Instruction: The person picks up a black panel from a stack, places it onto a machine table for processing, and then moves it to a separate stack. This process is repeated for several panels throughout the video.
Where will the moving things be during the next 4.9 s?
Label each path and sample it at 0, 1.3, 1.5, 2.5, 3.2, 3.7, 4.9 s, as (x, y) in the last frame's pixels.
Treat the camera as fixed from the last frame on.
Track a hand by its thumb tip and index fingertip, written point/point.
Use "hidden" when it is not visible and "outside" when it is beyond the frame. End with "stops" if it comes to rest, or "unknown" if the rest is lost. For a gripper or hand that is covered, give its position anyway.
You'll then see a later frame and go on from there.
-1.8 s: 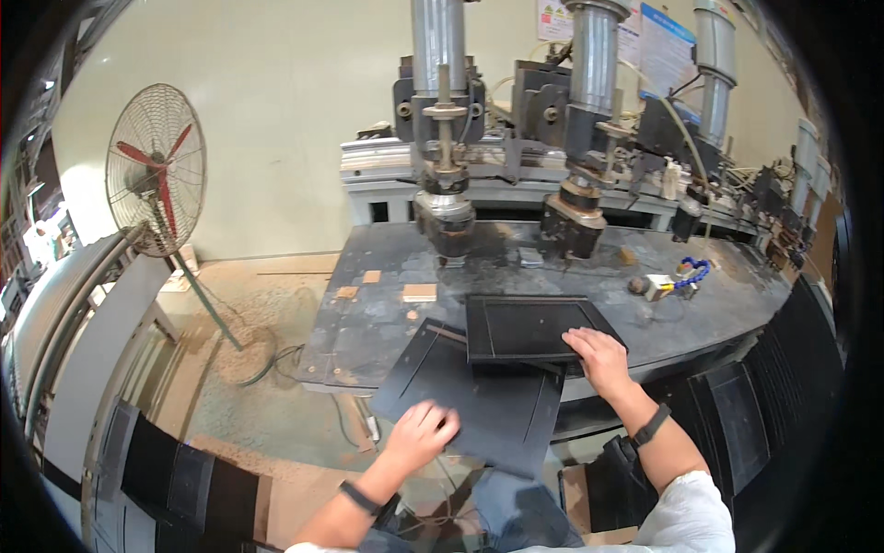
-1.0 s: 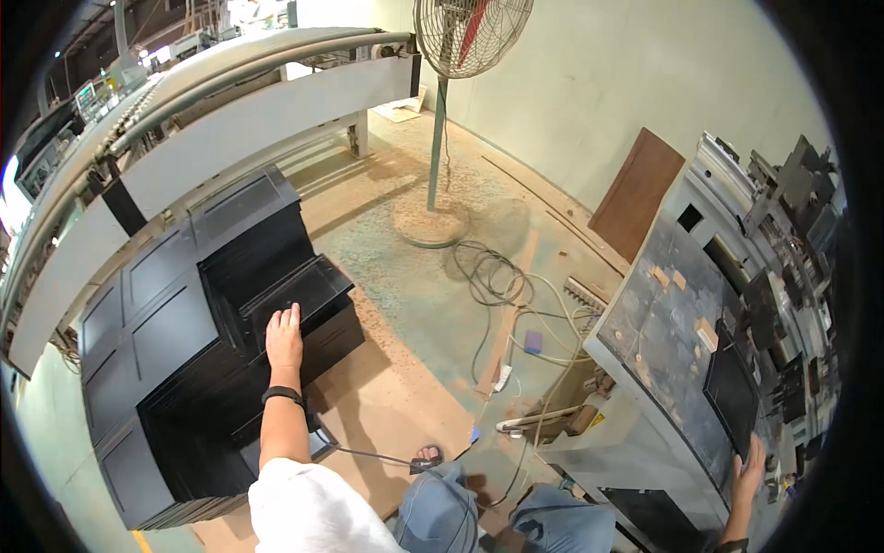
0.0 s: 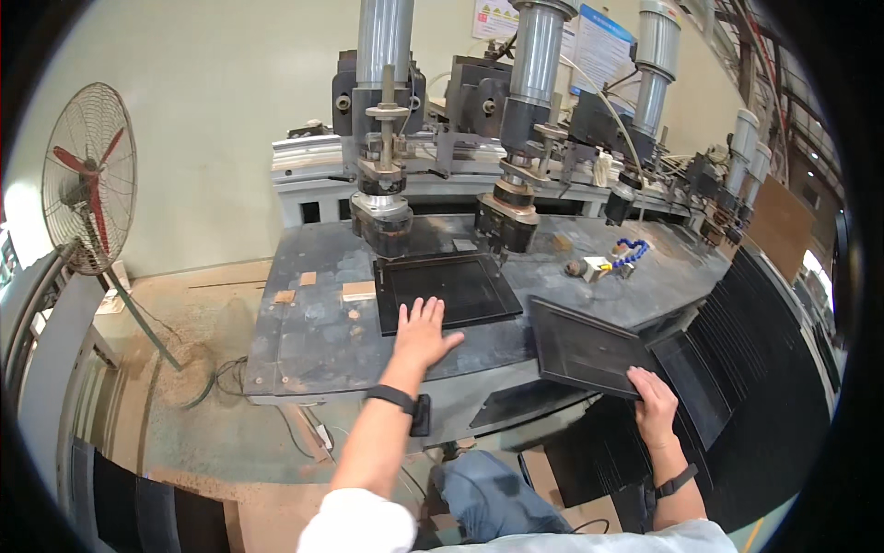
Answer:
black panel: (445, 290) (158, 514) (157, 515) (157, 515) hidden hidden hidden
black panel: (590, 350) (490, 274) (490, 274) (438, 399) (156, 512) (151, 517) (151, 517)
black panel: hidden hidden (702, 341) (475, 303) (462, 289) (462, 289) (267, 500)
black panel: hidden hidden hidden hidden hidden (694, 369) (448, 296)
left hand: (463, 337)/(439, 304) (196, 538)/(172, 528) (191, 533)/(169, 521) (409, 440)/(412, 420) (183, 536)/(169, 525) (173, 526)/(152, 516) (262, 552)/(256, 536)
right hand: (645, 398)/(635, 375) (645, 305)/(637, 277) (709, 387)/(716, 367) (521, 331)/(510, 312) (555, 304)/(546, 279) (704, 401)/(716, 384) (498, 326)/(496, 303)

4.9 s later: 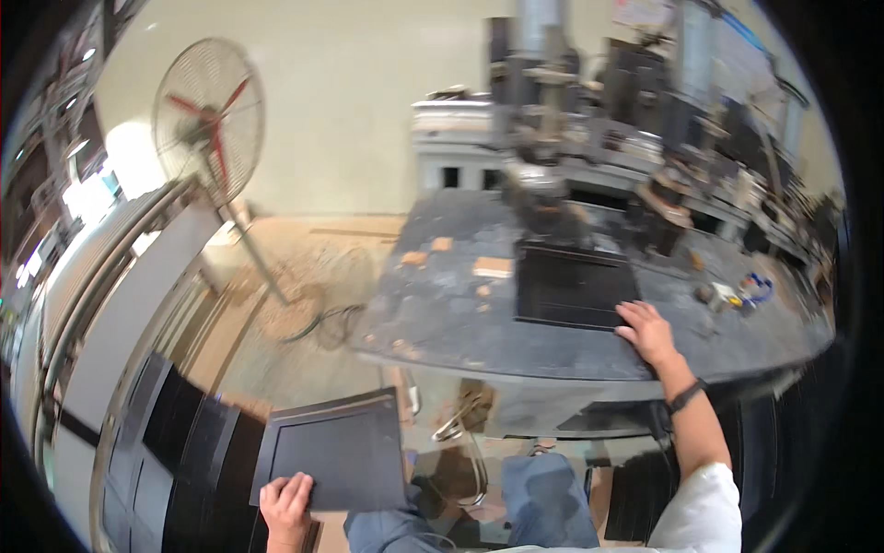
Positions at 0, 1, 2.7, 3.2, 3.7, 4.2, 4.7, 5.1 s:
black panel: (334, 451) (216, 428) hidden hidden hidden hidden hidden hidden
black panel: (576, 288) (607, 283) (207, 426) (205, 423) (205, 423) (205, 423) (205, 423) hidden
black panel: hidden hidden (584, 287) (584, 287) (584, 287) (542, 398) (234, 447) (207, 433)
black panel: hidden hidden hidden (759, 429) (741, 433) (613, 320) (577, 283) (583, 288)
left hand: (307, 497)/(308, 481) (238, 456)/(217, 446) (218, 442)/(213, 427) (235, 456)/(213, 443) (566, 353)/(567, 317) (495, 426)/(506, 412) (239, 478)/(235, 462) (235, 462)/(211, 445)

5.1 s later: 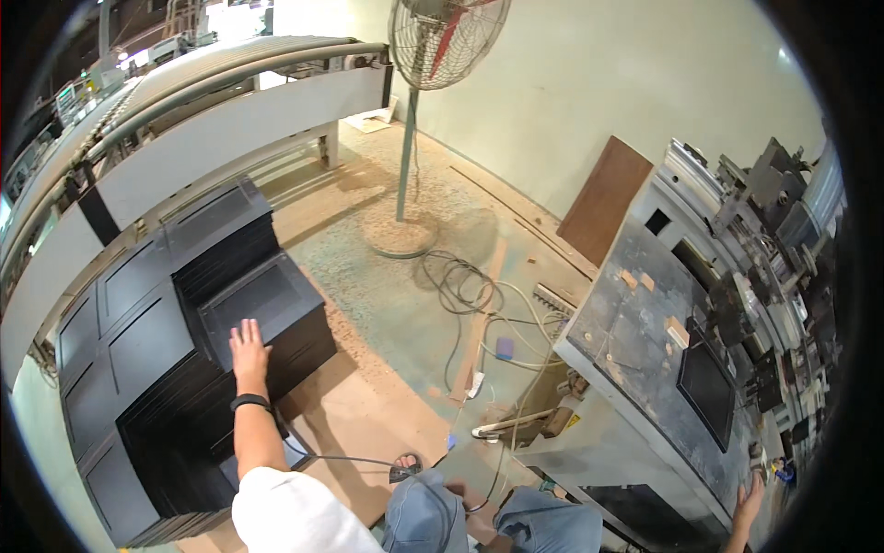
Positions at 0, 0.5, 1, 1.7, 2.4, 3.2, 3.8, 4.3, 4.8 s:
black panel: (707, 387) (707, 387) (694, 396) (322, 365) (268, 299) (268, 299) (268, 299) hidden hidden
black panel: hidden outside (723, 483) (700, 379) (708, 391) (681, 403) (388, 369) (270, 307) (290, 313)
black panel: hidden hidden hidden hidden hidden (739, 455) (711, 381) stops
left hand: (268, 351)/(251, 320) (511, 359)/(530, 333) (679, 457)/(692, 419) (287, 407)/(298, 384) (276, 340)/(261, 312) (660, 458)/(677, 431) (312, 380)/(324, 361) (285, 333)/(281, 306) (269, 341)/(252, 301)

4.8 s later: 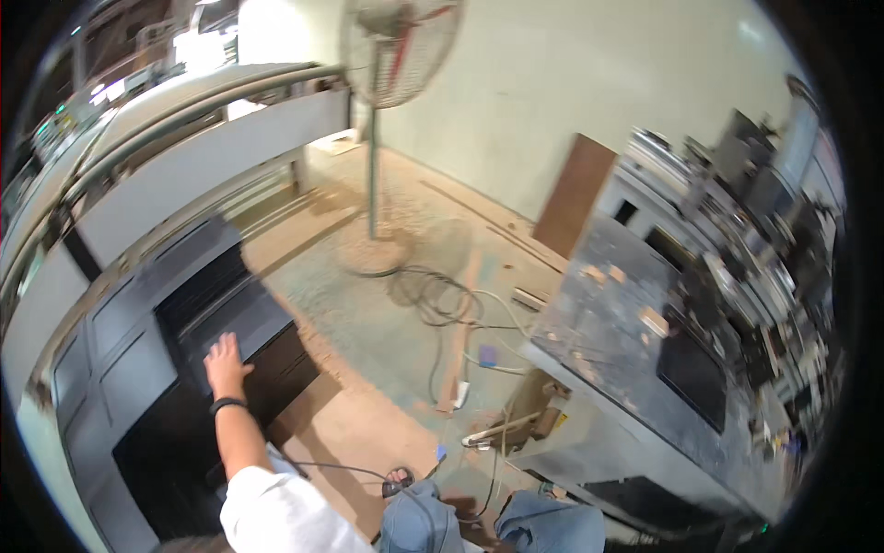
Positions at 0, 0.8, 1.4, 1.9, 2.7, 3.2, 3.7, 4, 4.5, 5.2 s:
black panel: (692, 373) (695, 379) (455, 459) (232, 330) (247, 350) (247, 350) (247, 350) hidden hidden hidden
black panel: hidden (741, 473) (687, 363) (690, 367) (690, 367) (657, 392) (370, 419) (234, 328) stops
black panel: hidden hidden hidden hidden outside (759, 429) (704, 362) (695, 368) (695, 368) (700, 378)
left hand: (246, 373)/(225, 337) (676, 436)/(681, 397) (390, 497)/(409, 485) (245, 347)/(242, 329) (570, 391)/(584, 368) (636, 452)/(653, 423) (319, 451)/(330, 431) (238, 355)/(236, 334) (249, 367)/(233, 333) (672, 433)/(677, 388)

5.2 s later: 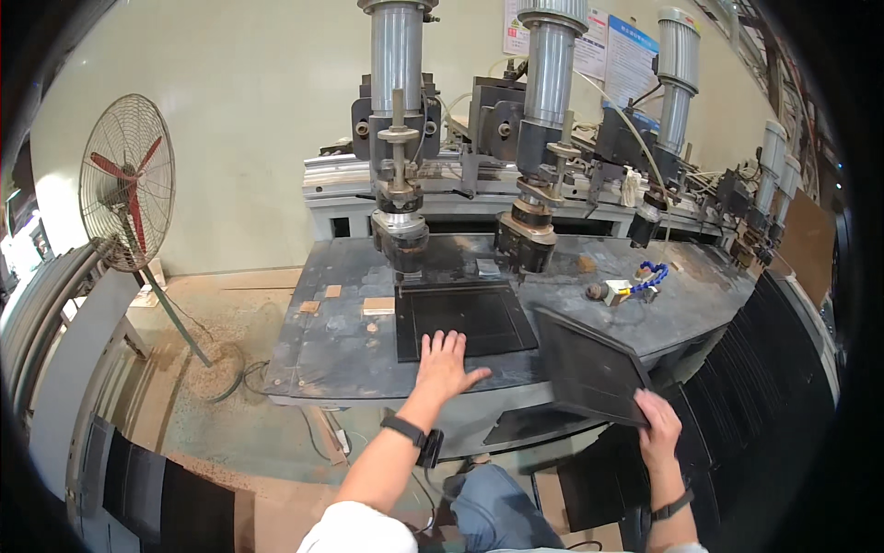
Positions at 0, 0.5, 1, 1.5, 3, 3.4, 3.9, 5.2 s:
black panel: (461, 319) (289, 491) (141, 487) (135, 486) (135, 486) hidden hidden hidden
black panel: (591, 368) (466, 312) (471, 308) (471, 308) (182, 489) (138, 485) stops
black panel: hidden hidden hidden (658, 410) (460, 308) (463, 312) (463, 312) (198, 486)
black panel: hidden hidden hidden hidden hidden hidden (660, 426) (460, 308)
left hand: (481, 374)/(457, 337) (272, 528)/(273, 517) (162, 503)/(153, 490) (172, 510)/(149, 501) (198, 525)/(191, 510) (166, 511)/(147, 498) (169, 484)/(150, 471) (205, 527)/(197, 506)
right hand: (641, 420)/(637, 399) (509, 347)/(503, 323) (535, 344)/(520, 316) (672, 440)/(689, 421) (517, 337)/(510, 316) (560, 342)/(552, 314) (671, 461)/(683, 444) (512, 340)/(502, 319)

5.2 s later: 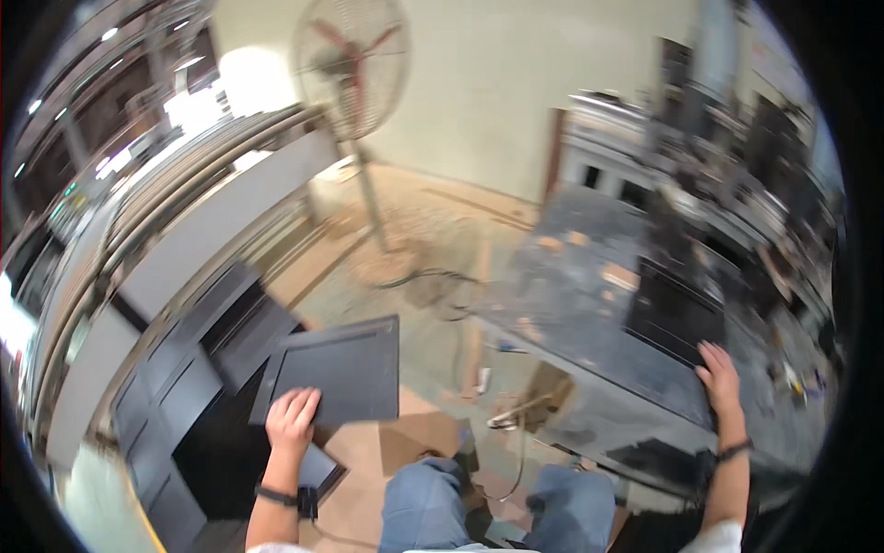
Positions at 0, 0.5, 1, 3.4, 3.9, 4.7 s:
black panel: (331, 373) (267, 342) (255, 335) hidden hidden hidden
black panel: (674, 315) (244, 340) stops
black panel: hidden hidden (742, 527) (689, 321) (658, 312) (370, 400)
black panel: hidden hidden hidden hidden (750, 511) (675, 317)
left hand: (312, 414)/(317, 392) (285, 367)/(268, 345) (264, 373)/(244, 346) (281, 359)/(262, 333) (673, 379)/(679, 342) (356, 440)/(365, 425)
right hand: (701, 374)/(705, 348) (740, 395)/(747, 365) outside outside unknown

